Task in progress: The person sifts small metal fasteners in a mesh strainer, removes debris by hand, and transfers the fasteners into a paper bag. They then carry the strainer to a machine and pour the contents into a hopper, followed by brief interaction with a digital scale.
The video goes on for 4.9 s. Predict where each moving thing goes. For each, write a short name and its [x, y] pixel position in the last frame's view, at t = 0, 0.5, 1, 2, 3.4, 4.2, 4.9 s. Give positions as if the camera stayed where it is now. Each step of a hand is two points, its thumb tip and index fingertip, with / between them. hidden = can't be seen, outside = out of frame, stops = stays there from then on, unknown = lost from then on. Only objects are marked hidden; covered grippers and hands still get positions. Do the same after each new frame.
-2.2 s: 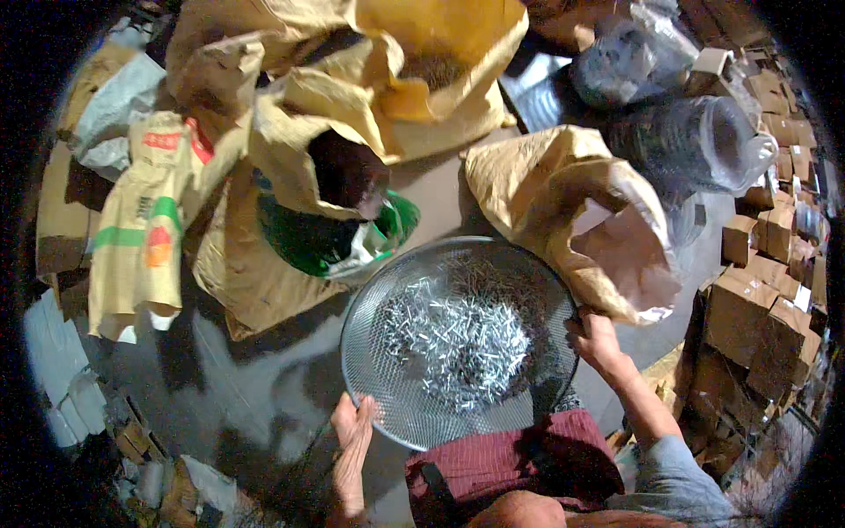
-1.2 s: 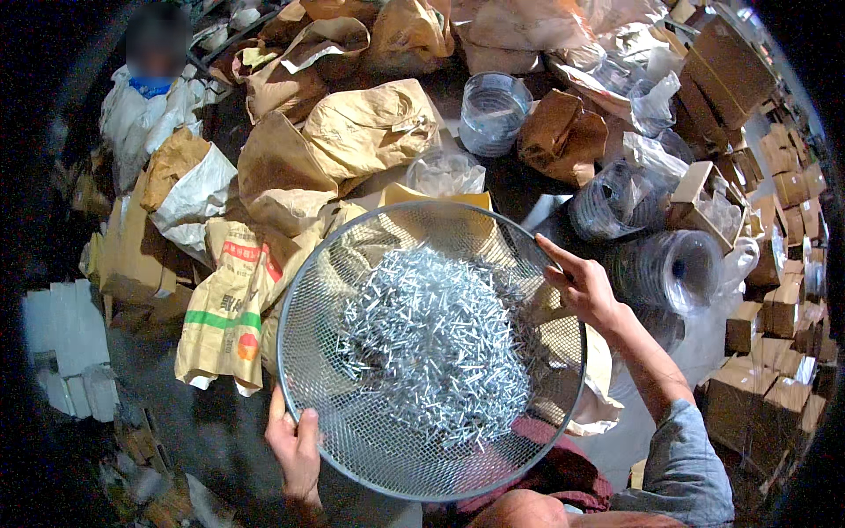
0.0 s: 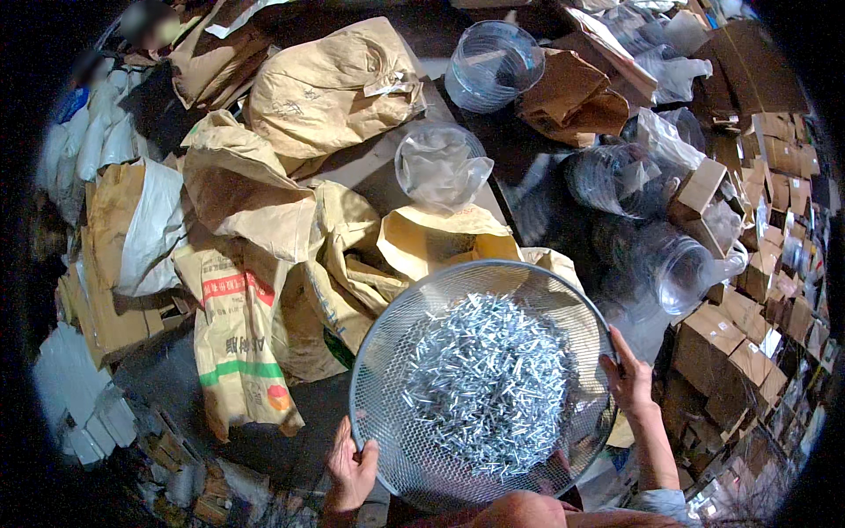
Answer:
round metal mesh strainer: [485, 385] [458, 381] [493, 377] [509, 382] [499, 323] [510, 318] [503, 318]
left hand: [368, 438]/[354, 411] [355, 433]/[334, 402] [405, 421]/[396, 396] [424, 438]/[419, 429] [431, 356]/[423, 356] [459, 349]/[452, 355] [463, 349]/[461, 357]
right hand: [606, 362]/[615, 329] [568, 343]/[571, 314] [591, 327]/[592, 296] [601, 325]/[605, 301] [565, 273]/[573, 263] [562, 274]/[566, 274] [490, 382]/[480, 357]

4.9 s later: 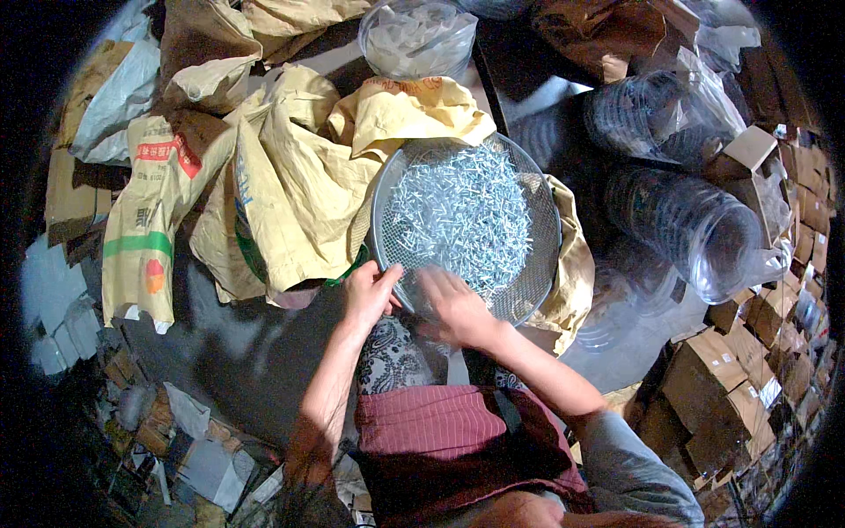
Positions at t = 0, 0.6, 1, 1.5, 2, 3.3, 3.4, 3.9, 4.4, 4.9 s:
round metal mesh strainer: [465, 235] [458, 237] [466, 233] [469, 234] [454, 241] [465, 204] [460, 203] [436, 168] [440, 164] [445, 151]
yellow paper bag of fasteners: [412, 116] [397, 122] [399, 130] [430, 109] [411, 117] [399, 104] [395, 103] [388, 90] [376, 103] [373, 121]
left hand: [398, 269]/[395, 281] [388, 152]/[373, 164] [346, 185]/[341, 180] [408, 167]/[398, 162] [493, 136]/[496, 127] [393, 154]/[407, 120] [387, 143]/[404, 117] [355, 118]/[365, 103] [469, 91]/[473, 74] [460, 71]/[454, 74]
right hand: [428, 328]/[418, 283] [440, 329]/[418, 282] [439, 328]/[421, 280] [455, 317]/[454, 297] [516, 303]/[511, 303] [535, 303]/[548, 286] [534, 298]/[548, 279] [468, 274]/[516, 248] [442, 273]/[497, 260] [349, 323]/[459, 260]

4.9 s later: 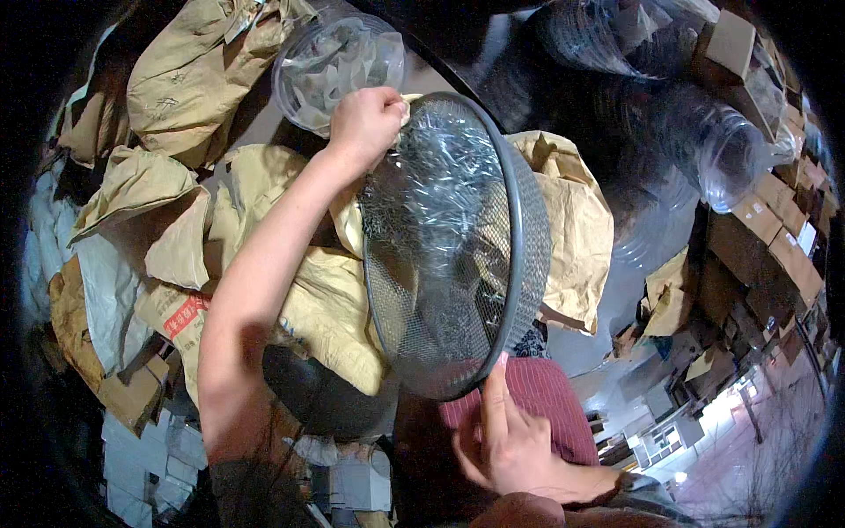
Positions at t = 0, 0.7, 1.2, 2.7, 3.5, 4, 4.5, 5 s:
round metal mesh strainer: [453, 247] [443, 241] [440, 236] [426, 279] [431, 285] [444, 298] [427, 320] [417, 297]
yellow paper bag of fasteners: [357, 205] [338, 221] [347, 192] [382, 172] [390, 169] [393, 162] [370, 164] [377, 169]
left hand: [405, 109]/[400, 110] [397, 115]/[397, 101] [373, 151]/[364, 138] [360, 264]/[358, 267] [358, 267]/[354, 262] [363, 256]/[361, 253] [347, 265]/[354, 275] [356, 264]/[364, 275]
right hand: [463, 426]/[510, 360] [486, 402]/[513, 354] [485, 343]/[494, 331] [473, 388]/[485, 332] [437, 384]/[443, 313] [422, 452]/[422, 406] [418, 440]/[402, 389] [408, 408]/[365, 341]

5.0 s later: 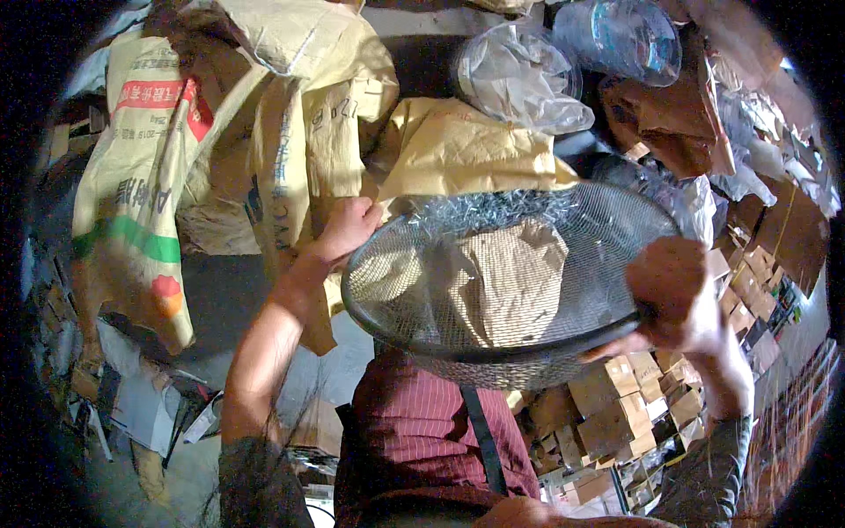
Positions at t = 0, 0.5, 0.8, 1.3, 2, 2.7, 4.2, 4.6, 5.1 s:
round metal mesh strainer: [508, 284] [504, 286] [502, 279] [502, 263] [489, 216] [531, 184] [539, 175] [609, 243] [567, 373]
yellow paper bag of fasteners: [473, 156] [468, 153] [465, 150] [466, 153] [460, 157] [467, 173] [470, 184] [507, 183] [514, 219]
left hand: [378, 205]/[370, 219] [381, 200]/[372, 217] [383, 203]/[369, 211] [392, 204]/[393, 206] [422, 210]/[428, 213] [424, 231]/[423, 243] [422, 233]/[424, 248] [420, 229]/[424, 236] [399, 253]/[431, 254]
right hand: [589, 362]/[657, 307] [574, 378]/[646, 324] [570, 373]/[643, 323] [588, 285]/[663, 219] [567, 136]/[603, 151] [626, 33]/[644, 76] [629, 50]/[650, 96] [684, 206]/[679, 210] [555, 432]/[580, 416]

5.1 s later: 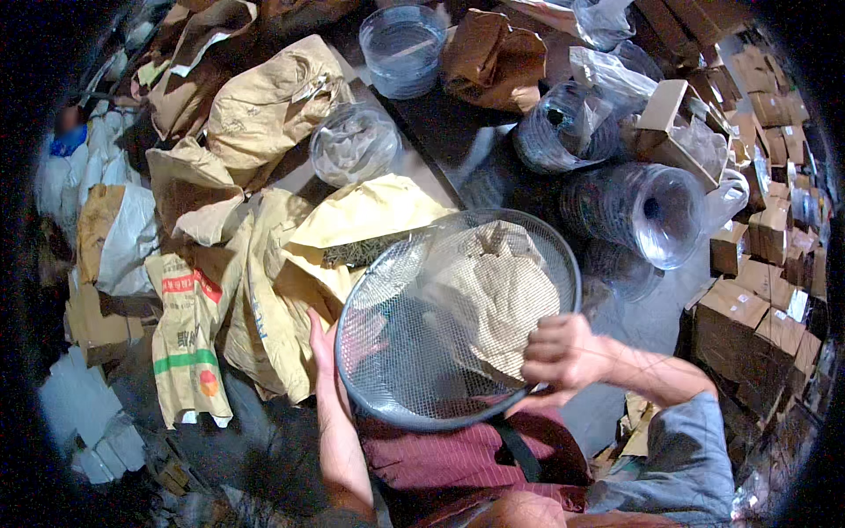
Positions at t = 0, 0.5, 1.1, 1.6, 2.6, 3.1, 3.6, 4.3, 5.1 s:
round metal mesh strainer: [458, 321] [484, 323] [484, 303] [483, 304] [489, 305] [479, 304] [487, 297] [478, 301] [475, 298]
yellow paper bag of fasteners: [370, 231] [370, 231] [370, 231] [370, 231] [363, 249] [344, 232] [352, 245] stops
left hand: [325, 310]/[364, 304] [386, 361]/[379, 317] [409, 337]/[402, 295] [413, 344]/[406, 302] [431, 335]/[424, 302] [423, 331]/[417, 299] [426, 321]/[420, 292] [415, 324]/[408, 296] [412, 325]/[403, 298]
right hand: [516, 409]/[548, 371] [562, 400]/[572, 380] [479, 227]/[479, 215] [446, 279]/[450, 282] [427, 221]/[438, 224] [396, 174]/[393, 185] [438, 260]/[434, 271] [470, 230]/[473, 234] [456, 247]/[461, 236]

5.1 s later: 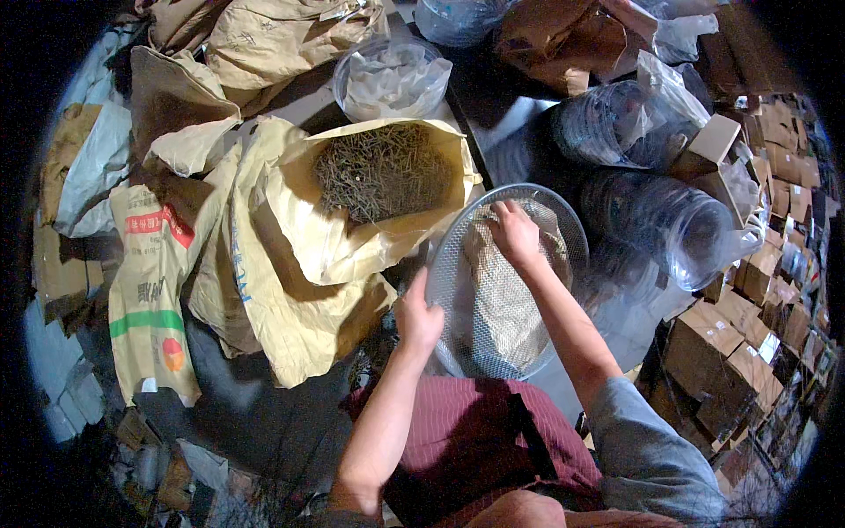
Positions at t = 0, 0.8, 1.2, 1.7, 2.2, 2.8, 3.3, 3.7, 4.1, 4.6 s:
left hand: [430, 302]/[423, 268] [435, 297]/[429, 267] [437, 294]/[432, 265] [430, 298]/[429, 265] [427, 301]/[421, 268] [425, 300]/[417, 268] [429, 298]/[420, 266] [431, 297]/[422, 265] [434, 305]/[433, 269] [447, 284]/[441, 253]
right hand: [489, 220]/[497, 208] [456, 258]/[453, 242] [455, 249]/[449, 230] [537, 203]/[530, 214] [495, 205]/[485, 222] [486, 229]/[485, 239] [487, 223]/[486, 232] [494, 210]/[485, 213] [457, 201]/[454, 195] [458, 217]/[446, 208]

